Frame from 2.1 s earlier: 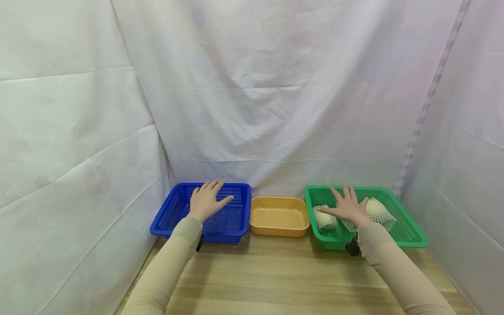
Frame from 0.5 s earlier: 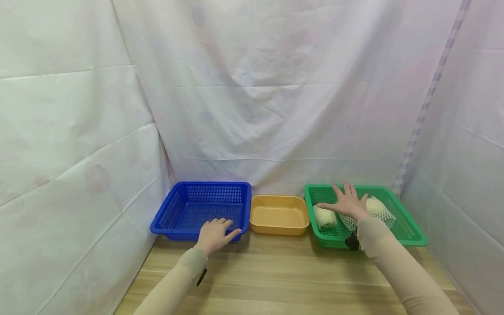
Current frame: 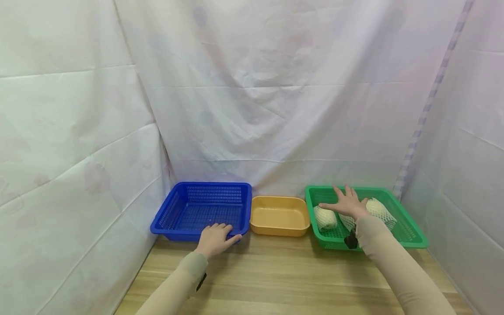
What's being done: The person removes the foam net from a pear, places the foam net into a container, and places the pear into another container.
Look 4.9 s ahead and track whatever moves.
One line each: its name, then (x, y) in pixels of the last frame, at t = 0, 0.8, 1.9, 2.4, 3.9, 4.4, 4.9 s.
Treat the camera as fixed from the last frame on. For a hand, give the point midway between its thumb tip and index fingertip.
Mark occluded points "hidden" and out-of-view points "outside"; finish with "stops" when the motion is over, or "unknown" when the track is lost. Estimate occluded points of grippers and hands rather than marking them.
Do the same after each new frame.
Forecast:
right hand: (330, 197) (326, 200) (325, 209) (326, 211) stops

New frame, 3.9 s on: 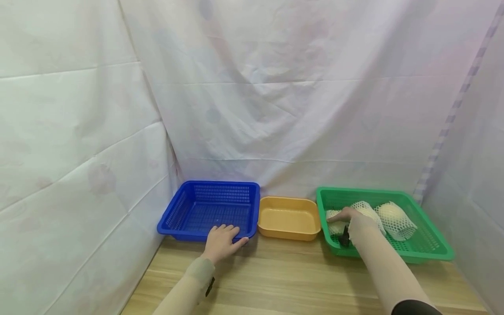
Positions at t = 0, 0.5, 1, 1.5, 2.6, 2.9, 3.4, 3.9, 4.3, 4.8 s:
yellow pear: (337, 223) (338, 223) (338, 222) (341, 218) (348, 210) (350, 209) (349, 207) (346, 205) (340, 204) (333, 204)
white foam net: (337, 224) (338, 224) (338, 223) (342, 219) (349, 212) (351, 211) (350, 209) (347, 207) (342, 206) (334, 206)
right hand: (335, 220) (336, 220) (338, 219) (342, 216) (349, 212) (352, 207) (351, 203) (347, 201) (341, 201) (332, 201)

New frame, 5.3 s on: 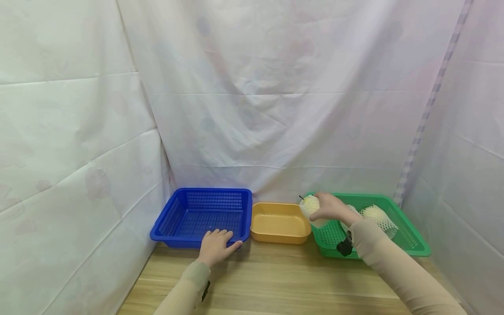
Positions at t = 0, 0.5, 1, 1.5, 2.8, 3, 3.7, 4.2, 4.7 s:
yellow pear: (313, 208) (304, 214) (298, 224) (290, 238) (285, 272) stops
white foam net: (314, 211) (306, 217) (299, 226) (292, 239) (286, 274) stops
right hand: (312, 208) (305, 215) (298, 224) (292, 240) (283, 276) stops

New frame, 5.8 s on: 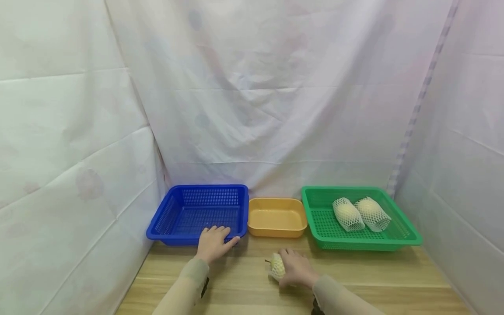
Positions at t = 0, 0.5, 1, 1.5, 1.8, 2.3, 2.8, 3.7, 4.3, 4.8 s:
left hand: (234, 237) (234, 237) (235, 237) (237, 234) (251, 236) (270, 263) (278, 267) stops

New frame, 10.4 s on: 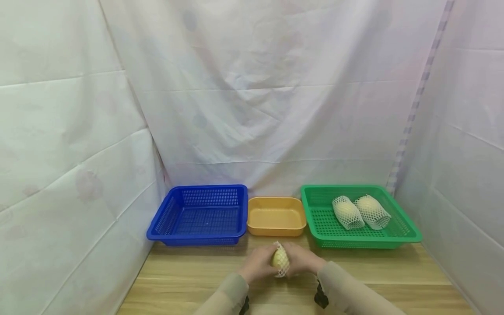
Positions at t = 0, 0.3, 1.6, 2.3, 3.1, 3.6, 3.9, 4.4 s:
yellow pear: (280, 259) (279, 260) (276, 261) (275, 262) (270, 261) stops
white foam net: (283, 260) (284, 261) (283, 261) (284, 262) (289, 263) (293, 250) (291, 231) (289, 214)
left hand: (280, 262) (280, 263) (277, 263) (276, 264) (270, 265) stops
right hand: (280, 263) (279, 264) (285, 264) (281, 265) (295, 265) (298, 251) (298, 233) (292, 217)

